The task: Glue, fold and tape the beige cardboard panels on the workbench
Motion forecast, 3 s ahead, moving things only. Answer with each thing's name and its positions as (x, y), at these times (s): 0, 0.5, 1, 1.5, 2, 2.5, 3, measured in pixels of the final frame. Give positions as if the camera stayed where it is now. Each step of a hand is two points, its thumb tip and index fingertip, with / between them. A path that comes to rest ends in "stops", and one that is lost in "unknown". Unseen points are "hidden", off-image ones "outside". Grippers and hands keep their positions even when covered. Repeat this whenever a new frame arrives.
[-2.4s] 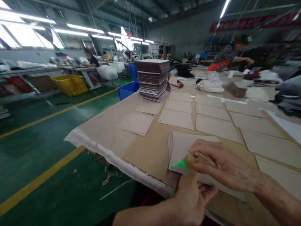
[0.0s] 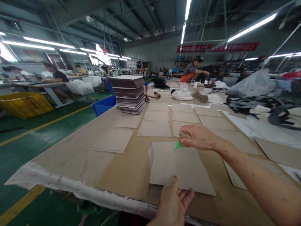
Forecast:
glue bottle with green nozzle: (184, 140) (210, 143) (230, 171) (218, 151) (238, 176) (240, 179) (266, 196)
right hand: (182, 140)/(186, 139) (209, 143)/(211, 143) (227, 171)/(231, 171) (216, 152)/(215, 149) (235, 178)/(233, 174) (238, 184)/(234, 178) (259, 199)/(248, 187)

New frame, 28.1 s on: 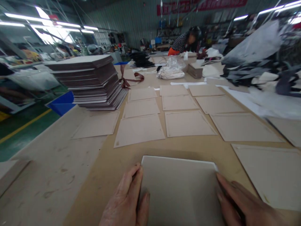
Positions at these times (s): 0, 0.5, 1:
white-edged beige cardboard panel: (180, 196) (181, 205) (186, 217)
left hand: (143, 192)/(145, 169) (154, 208)/(178, 193) (155, 205)/(172, 200)

